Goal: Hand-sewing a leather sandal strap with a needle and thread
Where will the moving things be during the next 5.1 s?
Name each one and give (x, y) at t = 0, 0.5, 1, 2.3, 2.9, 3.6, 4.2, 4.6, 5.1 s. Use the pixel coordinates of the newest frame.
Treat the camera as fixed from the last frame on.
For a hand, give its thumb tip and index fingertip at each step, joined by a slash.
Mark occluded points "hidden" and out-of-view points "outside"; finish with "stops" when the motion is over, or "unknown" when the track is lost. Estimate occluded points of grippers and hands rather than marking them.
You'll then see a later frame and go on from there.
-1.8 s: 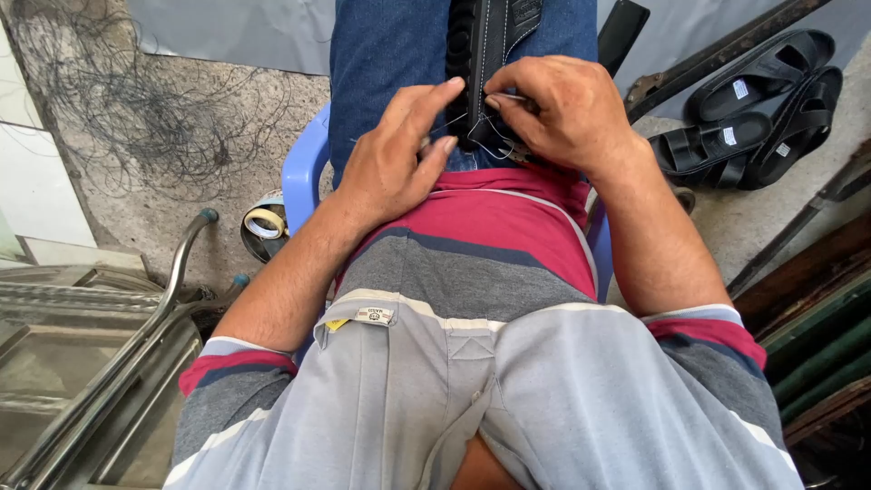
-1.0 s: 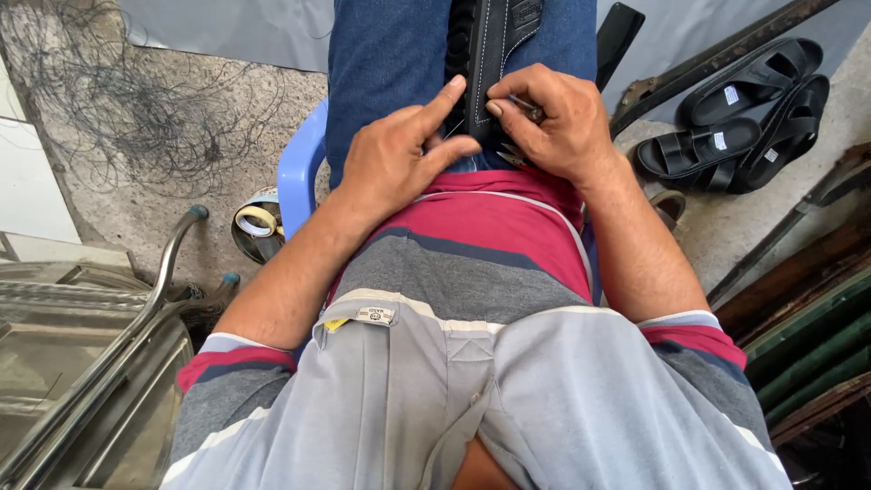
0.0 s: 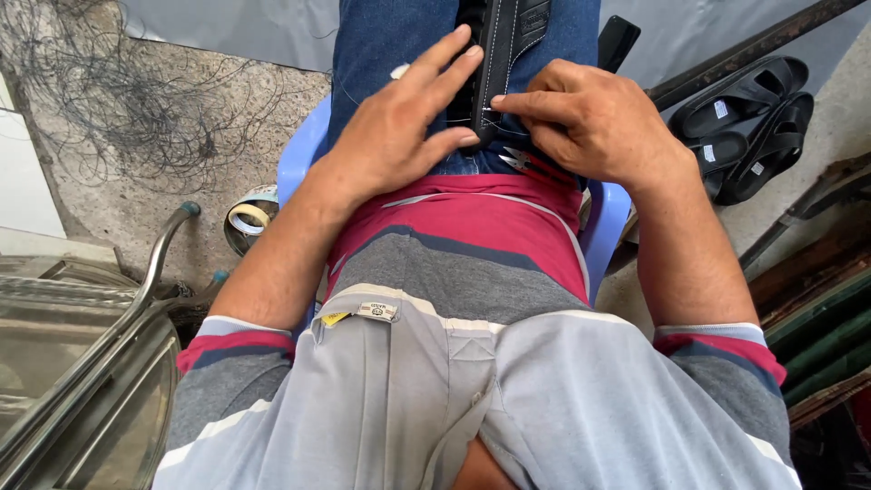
sewing awl needle: (514, 112) (513, 113) (515, 113) (499, 109) (501, 108) (561, 100) (524, 137) (520, 130) (793, 47)
white sewing thread: (479, 120) (479, 120) (479, 120) (445, 139) (470, 115) (526, 103) (488, 122) (491, 129) (565, 87)
left hand: (471, 140)/(478, 51) (476, 135)/(480, 48) (485, 136)/(487, 51) (409, 167)/(420, 171) (457, 127)/(464, 87) (510, 123)/(510, 105) (476, 114)/(484, 111) (478, 144)/(479, 139) (463, 143)/(472, 113)
right hand: (537, 115)/(497, 101) (542, 116)/(496, 101) (528, 124)/(499, 102) (512, 119)/(489, 91) (510, 115)/(491, 86) (579, 114)/(553, 77) (490, 143)/(493, 145) (501, 145)/(504, 140) (786, 3)/outside

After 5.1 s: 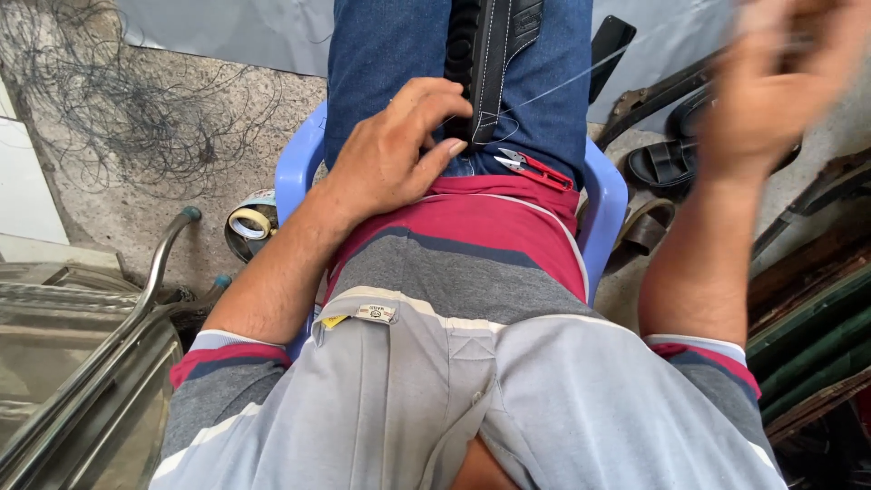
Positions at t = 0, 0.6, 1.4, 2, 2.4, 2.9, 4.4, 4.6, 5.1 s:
sewing awl needle: (784, 44) (528, 101) (527, 108) (521, 106) (508, 102) stops
white sewing thread: (558, 87) (483, 126) (485, 123) (479, 111) (479, 111) (479, 111) (436, 129) (462, 114) (461, 101)
left hand: (457, 144)/(465, 114) (447, 187)/(463, 204) (446, 125)/(469, 81) (458, 113)/(467, 50) (473, 132)/(477, 47) (468, 135)/(474, 47) (393, 151)/(401, 148) (438, 128)/(447, 124) (441, 115)/(483, 36)
right hand: outside (500, 89)/(501, 80) (497, 95)/(496, 87) (544, 115)/(511, 96) (537, 105)/(495, 89) (534, 108)/(496, 93) (510, 107)/(485, 72) (510, 108)/(489, 60) (514, 110)/(486, 70)

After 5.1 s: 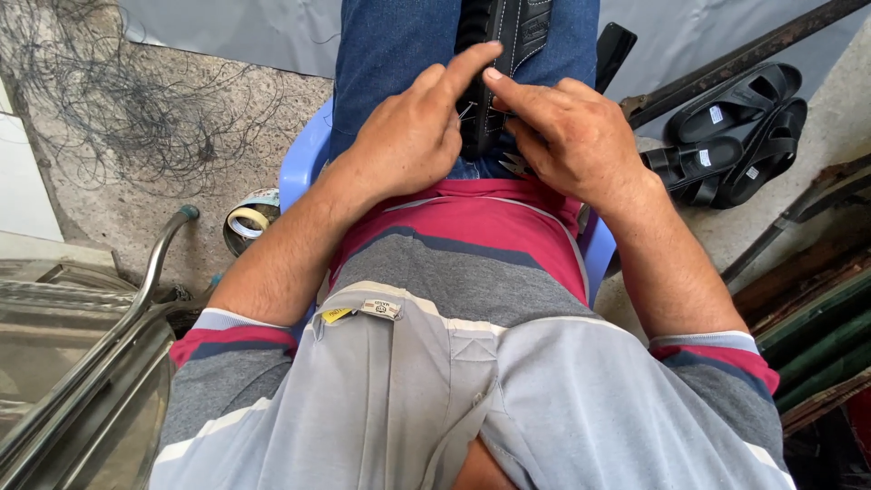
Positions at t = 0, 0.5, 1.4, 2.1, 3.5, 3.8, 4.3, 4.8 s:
sewing awl needle: (509, 109) (577, 93) (523, 118) (593, 88) (545, 120) (530, 101) (519, 102) (519, 101)
white sewing thread: (468, 108) (535, 99) (504, 121) (521, 111) (495, 107) (479, 107) stops
left hand: (447, 121)/(491, 45) (493, 137)/(508, 53) (489, 143)/(490, 134) (448, 126)/(459, 90) (445, 116)/(466, 76) (350, 31)/outside (479, 130)/(489, 44) (481, 131)/(489, 45)
right hand: (519, 118)/(493, 78) (596, 107)/(578, 54) (511, 128)/(521, 120) (566, 92)/(563, 65) (508, 121)/(509, 110) (543, 117)/(516, 89) (545, 106)/(504, 90) (545, 106)/(504, 89)

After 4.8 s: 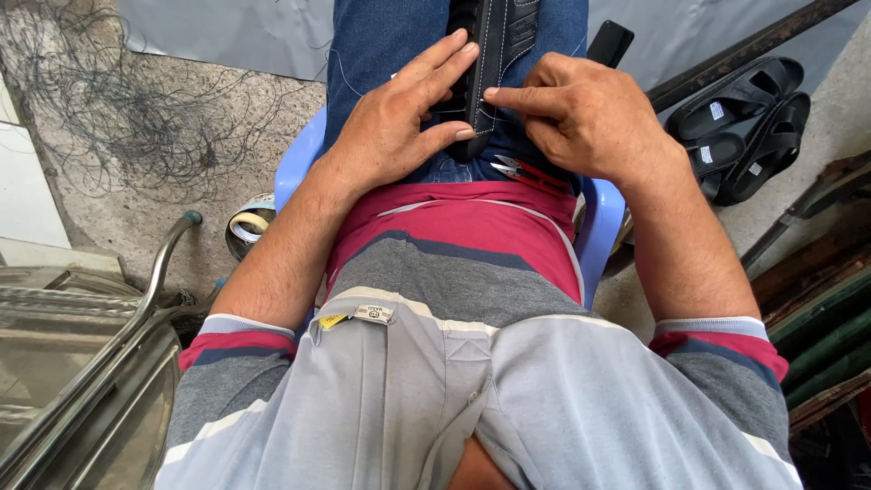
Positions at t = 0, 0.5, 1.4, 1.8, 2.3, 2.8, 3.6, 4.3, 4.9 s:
sewing awl needle: (506, 103) (503, 107) (487, 102) (488, 100) (489, 100) (576, 72) (540, 108) (831, 75) (533, 87)
white sewing thread: (471, 113) (471, 113) (471, 113) (426, 130) (452, 106) (531, 96) (496, 115) (519, 113) (465, 121)
left hand: (470, 134)/(474, 49) (469, 135)/(474, 50) (474, 136)/(472, 49) (406, 155)/(413, 158) (440, 118)/(446, 80) (455, 106)/(494, 69) (477, 127)/(478, 121) (462, 149)/(467, 135) (444, 171)/(463, 181)
right hand: (532, 108)/(490, 93) (510, 117)/(485, 95) (497, 101)/(485, 96) (501, 105)/(482, 86) (494, 109)/(480, 85) (597, 93)/(559, 47) (512, 98)/(531, 112) (868, 53)/(838, 62) (503, 78)/(501, 74)

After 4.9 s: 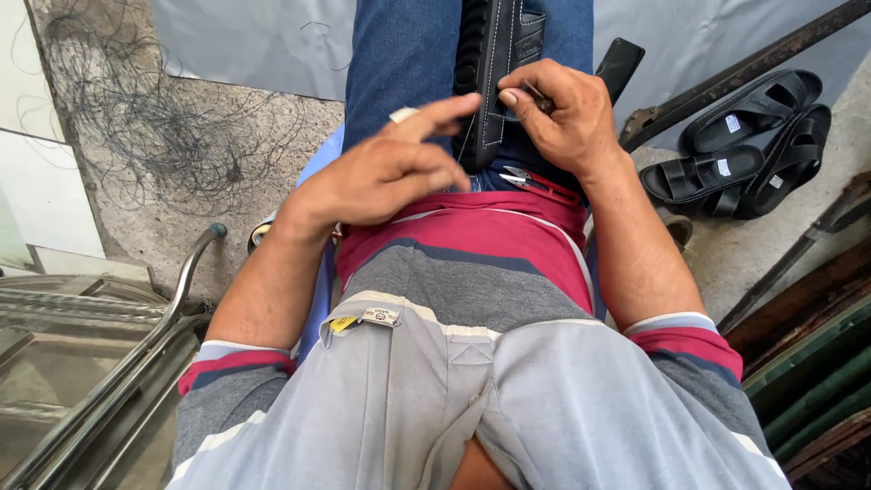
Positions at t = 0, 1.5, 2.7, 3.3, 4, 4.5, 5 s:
sewing awl needle: (538, 98) (513, 104) (512, 107) (503, 106) (500, 100) (508, 103) (557, 97)
white sewing thread: (471, 131) (374, 81) (374, 81) (374, 81) (465, 117) (472, 102) (525, 98)
left hand: (450, 178)/(469, 187) (449, 115)/(450, 53) (484, 138)/(484, 60) (482, 137)/(483, 60) (450, 139)/(457, 132) (450, 114)/(492, 44) (509, 122)/(517, 81)
right hand: (508, 90)/(506, 87) (535, 110)/(498, 97) (525, 106)/(497, 96) (511, 102)/(490, 96) (514, 114)/(487, 68) (521, 112)/(493, 72) (579, 112)/(551, 61)

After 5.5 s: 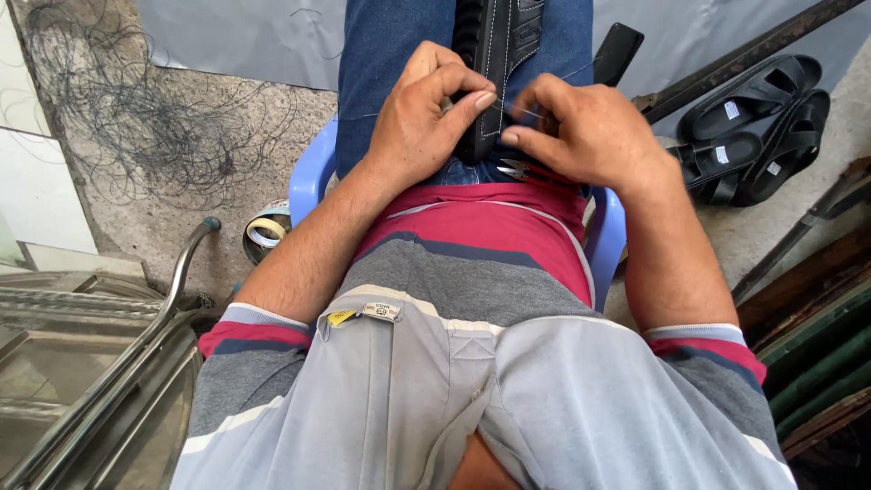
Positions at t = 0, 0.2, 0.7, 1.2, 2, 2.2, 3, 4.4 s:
black leather sandal with white stitching: (495, 65) (495, 67) (496, 67) (490, 66) (496, 59) (493, 62) (481, 90) (474, 102)
sewing awl needle: (533, 117) (562, 100) (521, 110) (770, 46) (538, 89) (538, 95) (522, 170) (597, 201)
white sewing thread: (501, 106) (507, 94) (496, 110) (549, 78) (489, 94) (488, 92) (469, 147) (453, 165)
left hand: (487, 96)/(491, 93) (497, 95)/(498, 90) (491, 132)/(487, 128) (457, 128)/(460, 74) (484, 154)/(470, 64) (464, 115)/(474, 69) (462, 184)/(448, 90) (303, 131)/(321, 169)
right hand: (509, 139)/(523, 110) (501, 114)/(529, 52) (506, 119)/(514, 109) outside (521, 85)/(511, 75) (519, 84)/(511, 76) (485, 165)/(493, 120) (554, 207)/(551, 180)

